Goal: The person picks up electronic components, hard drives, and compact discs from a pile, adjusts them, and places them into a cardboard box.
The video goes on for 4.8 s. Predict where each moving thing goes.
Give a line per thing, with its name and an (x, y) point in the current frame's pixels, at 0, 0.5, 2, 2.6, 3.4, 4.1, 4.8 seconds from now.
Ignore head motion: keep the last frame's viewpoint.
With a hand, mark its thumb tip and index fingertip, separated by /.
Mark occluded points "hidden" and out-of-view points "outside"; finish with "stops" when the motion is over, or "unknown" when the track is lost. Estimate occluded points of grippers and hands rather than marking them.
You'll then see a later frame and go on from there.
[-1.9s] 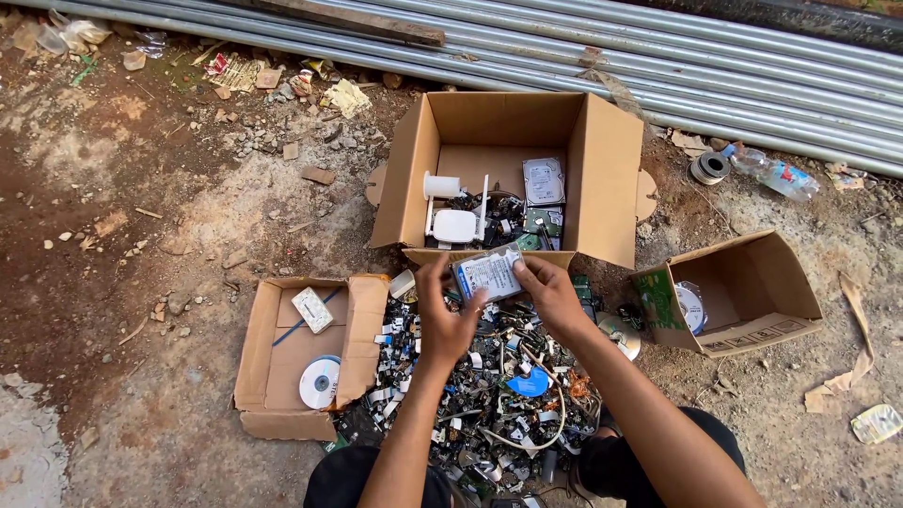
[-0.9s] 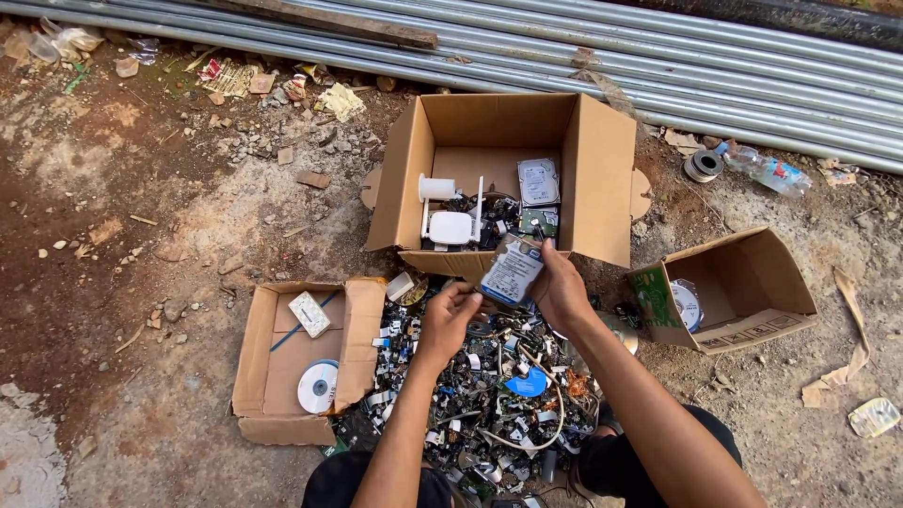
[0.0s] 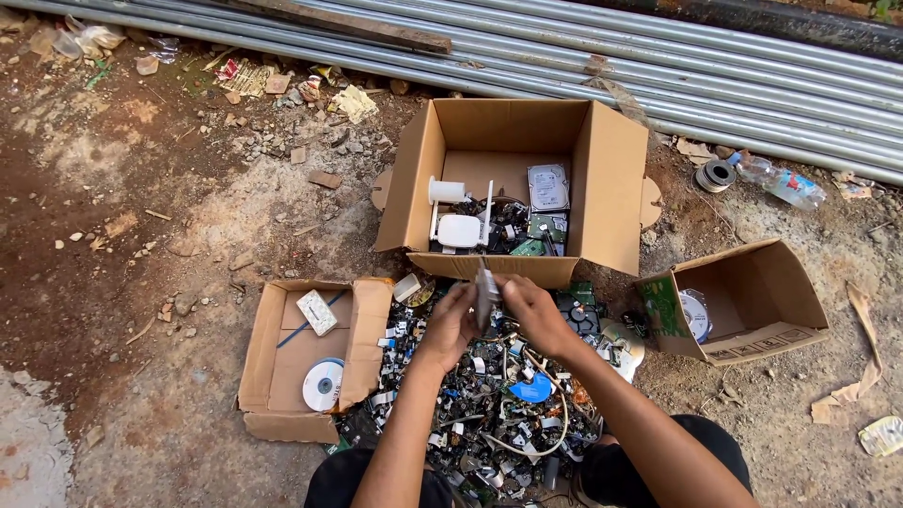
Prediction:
small hard drive with blue and white label: (484, 295) (496, 282) (525, 247) (529, 226) stops
small hard drive with silver foil cover: hidden hidden (466, 290) (466, 290) (466, 290) (467, 290) (488, 298)
left hand: (474, 289)/(482, 290) (479, 290)/(470, 277) (504, 336)/(478, 295) (469, 320)/(450, 288) (368, 295)/(360, 275) (364, 300)/(363, 286) (447, 316)/(430, 299)
right hand: (506, 290)/(489, 277) (535, 260)/(518, 251) (540, 255)/(541, 252) (541, 225)/(543, 212) (522, 414)/(524, 410) (485, 306)/(481, 300) (518, 301)/(512, 294)

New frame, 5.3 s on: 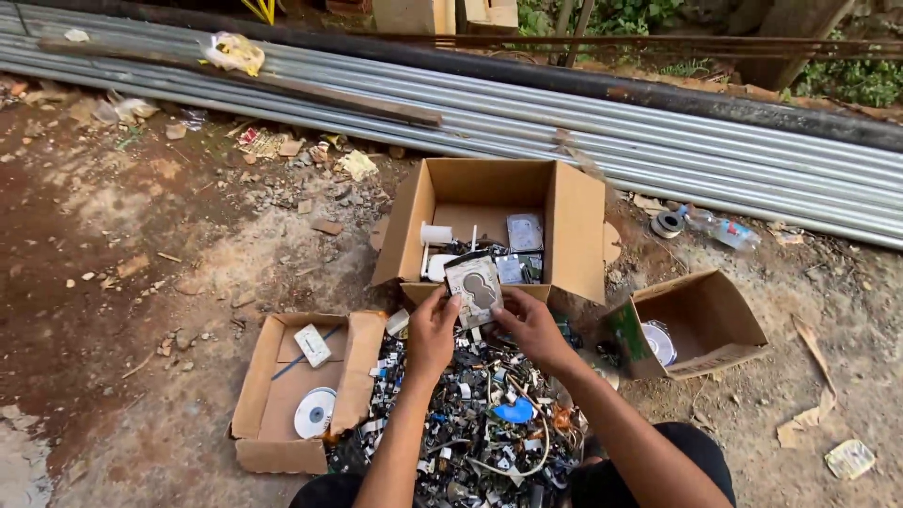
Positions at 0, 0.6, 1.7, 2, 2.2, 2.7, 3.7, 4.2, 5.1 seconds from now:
small hard drive with silver foil cover: (476, 289) (485, 288) (433, 299) (438, 298) (459, 305) (467, 307) (451, 309) (458, 314) (469, 314)
left hand: (456, 300)/(444, 289) (469, 313)/(455, 290) (390, 291)/(459, 288) (397, 292)/(455, 284) (415, 296)/(454, 288) (442, 297)/(460, 288) (447, 303)/(471, 303) (453, 305)/(472, 289) (449, 296)/(466, 296)
right hand: (497, 311)/(491, 292) (505, 311)/(499, 301) (488, 335)/(480, 325) (491, 332)/(482, 320) (492, 328)/(490, 312) (496, 328)/(491, 315) (483, 342)/(481, 325) (475, 354)/(469, 338) (481, 345)/(485, 333)

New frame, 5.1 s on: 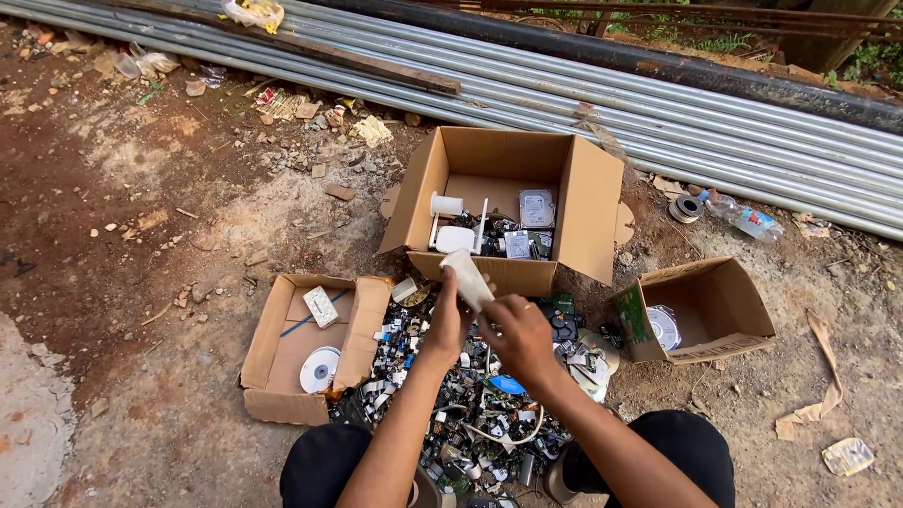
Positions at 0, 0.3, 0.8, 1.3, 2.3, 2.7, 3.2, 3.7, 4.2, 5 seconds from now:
small hard drive with silver foil cover: (467, 281) (460, 285) (468, 295) (496, 255) (498, 228) stops
mini compact disc with black label: hidden hidden hidden hidden hidden hidden hidden (474, 331) (452, 297) (478, 266)
blue half-round plastic piece: (508, 385) (508, 385) (508, 385) (508, 385) (508, 385) (508, 385) (518, 385) (535, 401) stops
left hand: (448, 261)/(468, 264) (417, 260)/(478, 263) (444, 264)/(445, 270) (385, 253)/(378, 251) (296, 258)/(292, 257) (281, 257)/(279, 257) (286, 255)/(286, 251) (288, 257)/(288, 252) (383, 251)/(381, 253) (450, 265)/(450, 251)
right hand: (478, 313)/(483, 301) (458, 328)/(461, 313) (488, 304)/(488, 303) (506, 260)/(510, 265) (498, 360)/(491, 346) (494, 427)/(493, 412) (512, 376)/(514, 371) (469, 331)/(470, 327) (455, 288)/(458, 285) (493, 267)/(495, 252)

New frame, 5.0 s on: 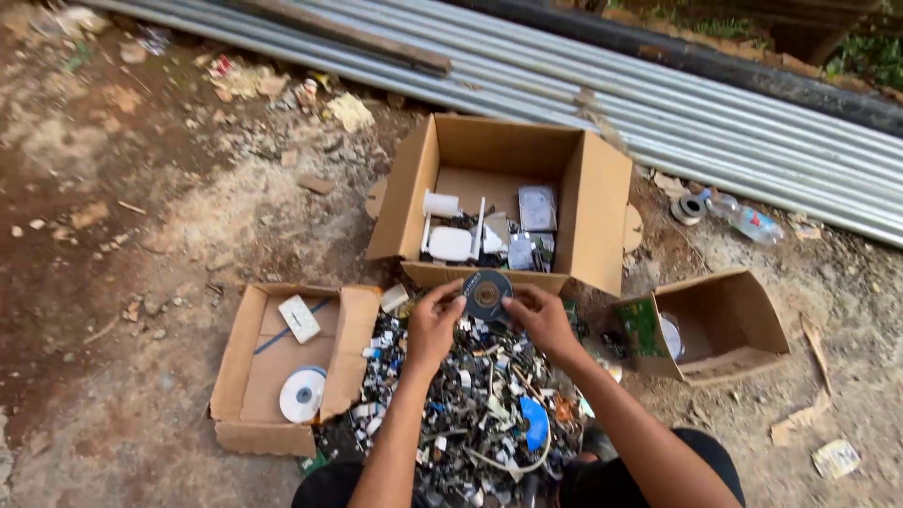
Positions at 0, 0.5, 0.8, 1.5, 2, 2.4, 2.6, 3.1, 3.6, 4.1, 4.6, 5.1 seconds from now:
mini compact disc with black label: (487, 294) (486, 278) (466, 301) (362, 266) (291, 389) (293, 394) (287, 395) (297, 396) stops
large hard drive with green circuit board: (327, 446) (327, 446) (327, 446) (327, 446) (327, 446) (327, 446) (327, 446) (324, 462) (354, 423) (500, 311) (495, 312) (458, 318)
left hand: (462, 301)/(459, 282) (471, 296)/(460, 280) (436, 287)/(462, 279) (345, 289)/(347, 287) (277, 401)/(276, 399) (275, 403)/(273, 394) (303, 406)/(299, 398) (335, 428)/(336, 421) (349, 422)/(340, 415) (456, 309)/(447, 307) (458, 279)/(463, 286) (446, 287)/(441, 255)
right hand: (509, 300)/(509, 281) (498, 296)/(500, 295) (489, 312)/(487, 311) (491, 308)/(494, 283) (491, 327)/(496, 316) (478, 333)/(485, 320) (480, 337)/(485, 322) (506, 347)/(507, 332) (508, 338)/(507, 323) (535, 318)/(525, 314) (506, 330)/(516, 310) (486, 339)/(490, 323)

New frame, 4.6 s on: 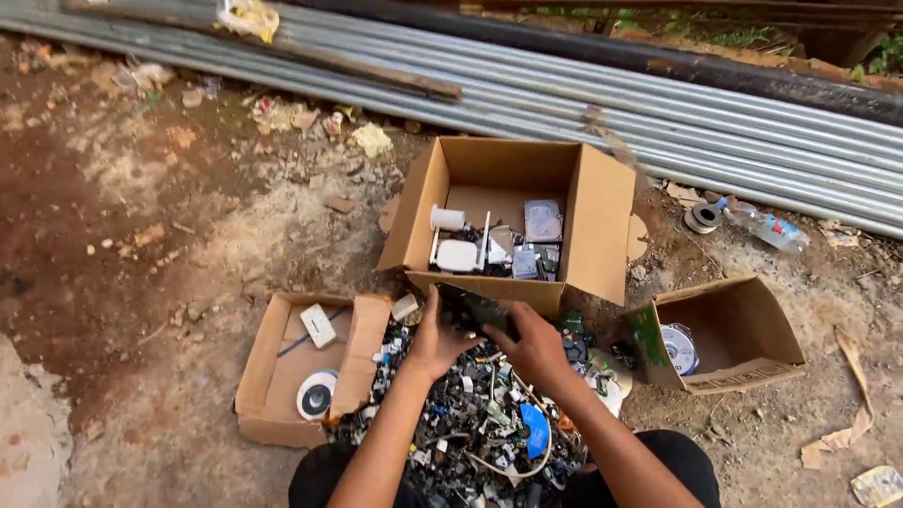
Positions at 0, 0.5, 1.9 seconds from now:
large hard drive with green circuit board: (476, 310) (442, 317) (470, 288)
left hand: (440, 279)/(454, 290) (432, 288)/(434, 261) (449, 293)/(441, 280)
right hand: (488, 329)/(500, 311) (470, 337)/(474, 322) (520, 283)/(520, 279)

